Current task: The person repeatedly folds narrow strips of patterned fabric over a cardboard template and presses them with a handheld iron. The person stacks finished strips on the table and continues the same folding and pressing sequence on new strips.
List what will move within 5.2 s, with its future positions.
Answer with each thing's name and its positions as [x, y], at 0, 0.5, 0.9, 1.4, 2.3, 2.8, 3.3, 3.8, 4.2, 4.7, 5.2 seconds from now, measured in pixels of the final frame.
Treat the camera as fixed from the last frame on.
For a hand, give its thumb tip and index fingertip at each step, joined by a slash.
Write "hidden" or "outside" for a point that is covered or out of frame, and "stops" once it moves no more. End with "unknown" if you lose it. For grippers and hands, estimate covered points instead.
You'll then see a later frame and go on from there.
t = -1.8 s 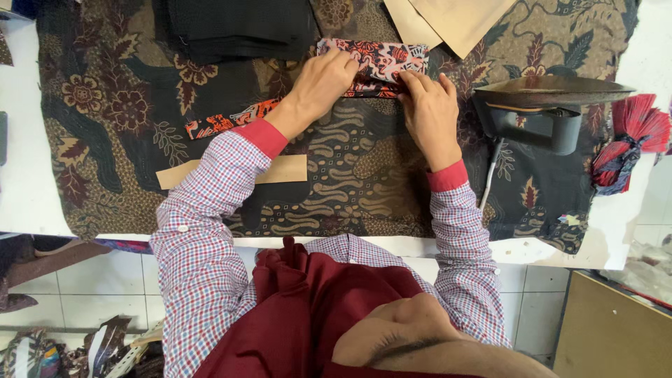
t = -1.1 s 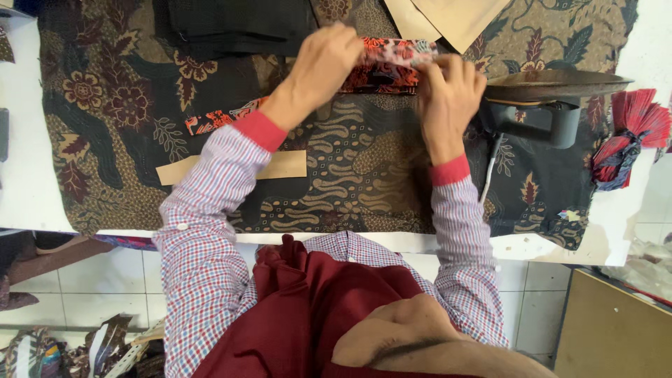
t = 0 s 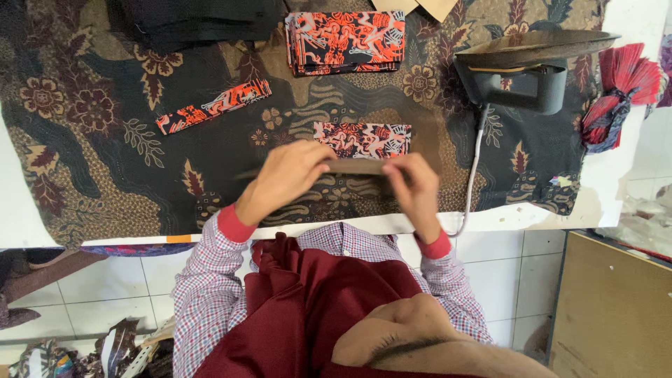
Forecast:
orange patterned fabric strip: [363, 140] [363, 140] [363, 140] [363, 140] [367, 133] [368, 133] [377, 157] [384, 143] [383, 141] [378, 151] [339, 138]
long cardboard template: [328, 167] [338, 147] [340, 148] [345, 148] [347, 148] [348, 148] [349, 149] [345, 149] [343, 148] [324, 148] [342, 150]
handheld iron: [527, 68] [527, 68] [527, 68] [527, 68] [527, 68] [527, 68] [527, 68] [527, 68] [527, 68] [421, 160] [405, 139]
left hand: [327, 168]/[330, 159] [308, 140]/[302, 133] [308, 141]/[303, 134] [333, 160]/[339, 150] [358, 176]/[351, 155] [349, 159]/[349, 151] [342, 153]/[371, 124] [374, 162]/[384, 131] [370, 158]/[381, 132] [369, 156]/[380, 132] [334, 167]/[330, 154]
right hand: [388, 167]/[390, 164] [412, 147]/[431, 137] [412, 147]/[432, 137] [409, 148]/[428, 139] [398, 160]/[402, 154] [404, 156]/[408, 148] [405, 157]/[403, 124] [403, 154]/[402, 139] [483, 123]/[526, 116] [427, 171]/[443, 159] [392, 146]/[415, 135]

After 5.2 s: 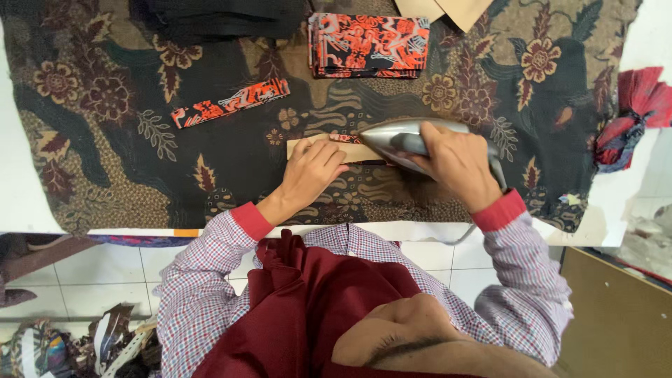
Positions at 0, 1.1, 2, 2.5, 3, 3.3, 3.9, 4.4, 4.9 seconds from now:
orange patterned fabric strip: [353, 139] [376, 145] [377, 157] [377, 158] [376, 152] [375, 150] [380, 150] [389, 146] [392, 145]
long cardboard template: [355, 151] [354, 154] [353, 150] [344, 153] [222, 159] [207, 165] stops
handheld iron: [422, 145] [415, 172] [546, 107] stops
left hand: [346, 168]/[343, 154] [337, 160]/[334, 153] [316, 151]/[320, 134] [304, 144]/[310, 138] [205, 149]/[203, 141] [357, 180]/[364, 171] [359, 168]/[365, 156] [360, 148]/[365, 140] [362, 147]/[369, 140]
right hand: [406, 151]/[429, 141] [400, 187]/[419, 179] [547, 127]/[539, 125] [414, 163]/[420, 158] [410, 175]/[407, 167] [404, 174]/[397, 162] [391, 174]/[400, 144] [418, 152]/[426, 151] [418, 147]/[429, 152]

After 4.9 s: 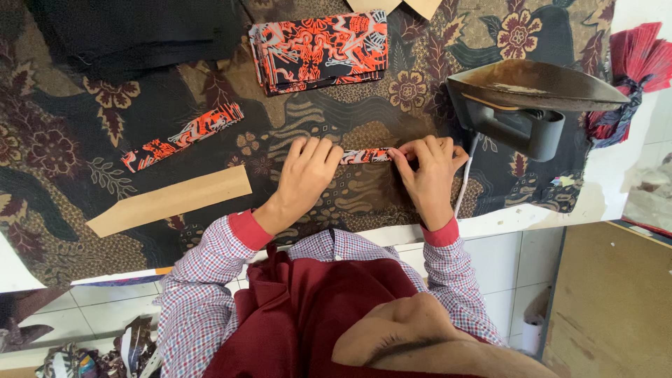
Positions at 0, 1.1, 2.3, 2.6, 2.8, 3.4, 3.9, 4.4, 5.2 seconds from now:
orange patterned fabric strip: [359, 156] [356, 156] [338, 162] [337, 160] [337, 159] [317, 163] [326, 166] [334, 169] [336, 170]
handheld iron: [527, 102] [488, 135] [434, 161] [433, 158] [433, 156] [389, 160] [339, 167] [414, 171] [523, 84]
left hand: [328, 163]/[334, 155] [346, 170]/[368, 151] [300, 166]/[291, 164] [297, 164]/[286, 165] [298, 163]/[287, 164] [293, 163]/[281, 165] [262, 167]/[265, 154] [298, 171]/[295, 166] [297, 171]/[294, 165]
right hand: [390, 151]/[402, 155] [481, 152]/[508, 150] [415, 177]/[445, 170] [414, 175]/[443, 168] [415, 174]/[444, 167] [372, 181]/[394, 167] [320, 189]/[342, 175] [390, 174]/[424, 171] [428, 161]/[441, 148]

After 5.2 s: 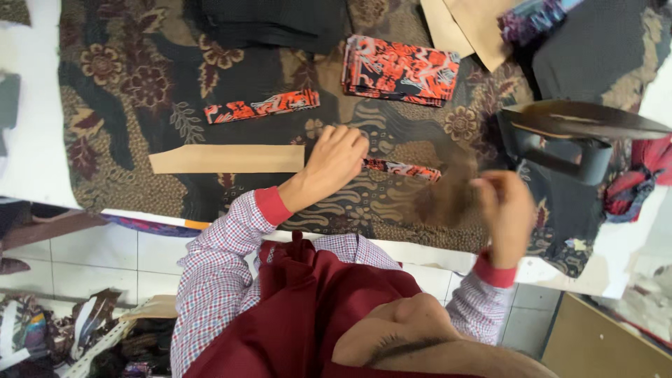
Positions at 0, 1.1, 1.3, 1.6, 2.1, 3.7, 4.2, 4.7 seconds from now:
orange patterned fabric strip: [394, 168] [272, 100] hidden hidden hidden hidden hidden hidden
black fabric stack with blue-pink trim: [590, 50] [590, 50] [590, 50] [590, 50] [608, 26] hidden [144, 18] [149, 28]
left hand: [360, 159]/[361, 152] [256, 87]/[251, 71] [350, 76]/[349, 53] [556, 20]/outside [571, 12]/outside unknown
right hand: [474, 181]/[485, 175] [347, 143]/[353, 133] [369, 188]/[376, 176] [400, 227]/[414, 217] unknown

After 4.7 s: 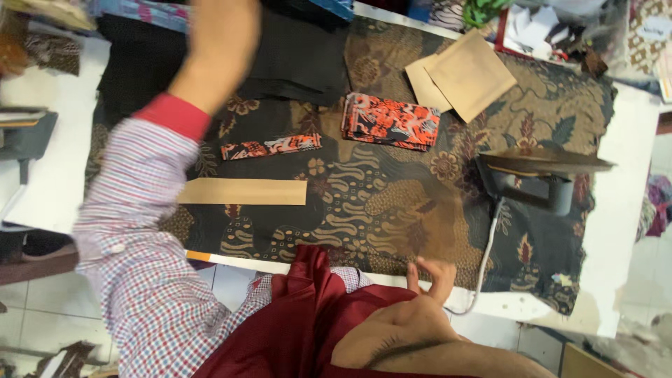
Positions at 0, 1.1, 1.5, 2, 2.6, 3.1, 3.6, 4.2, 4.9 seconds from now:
orange patterned fabric strip: hidden [401, 113] [403, 117] [379, 198] [383, 192] stops
long cardboard template: [236, 191] [236, 191] [236, 191] [239, 185] [334, 206] [365, 198] [362, 197] [370, 199] [371, 201]
right hand: [411, 263]/[421, 260] [399, 136]/[415, 122] [439, 131]/[439, 121] [409, 220]/[404, 203] [388, 230]/[393, 218] [420, 209]/[434, 201] [418, 209]/[439, 200] [418, 211]/[435, 203] [406, 226]/[410, 219]

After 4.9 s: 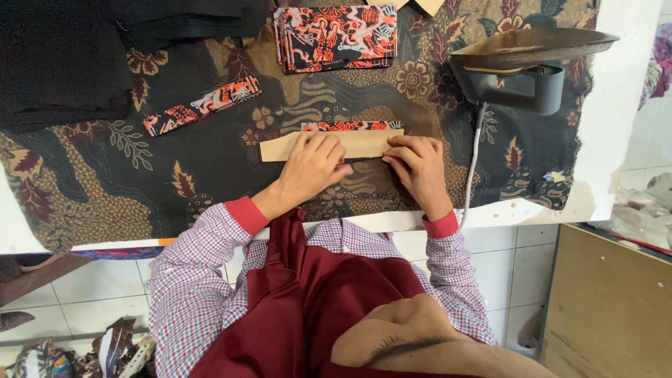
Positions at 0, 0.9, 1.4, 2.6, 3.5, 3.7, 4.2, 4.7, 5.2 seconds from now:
orange patterned fabric strip: [352, 127] [359, 129] [360, 153] [370, 136] [345, 134] [332, 135] [335, 132] [326, 135] [371, 153]
handheld iron: [524, 65] [524, 65] [524, 65] [524, 65] [415, 134] [398, 126] [399, 125] [395, 125] [353, 117]
left hand: [343, 168]/[338, 153] [332, 150]/[340, 133] [331, 149]/[354, 128] [350, 150]/[366, 128] [332, 160]/[329, 142] [322, 159]/[321, 140] [324, 133]/[324, 124] [310, 160]/[304, 139] [316, 161]/[310, 157]
right hand: [385, 159]/[388, 151] [389, 154]/[392, 129] [391, 153]/[388, 123] [501, 105]/[536, 94] [408, 145]/[433, 134] [390, 140]/[417, 127] [389, 138]/[416, 126] [382, 137]/[408, 124] [348, 132]/[368, 115]

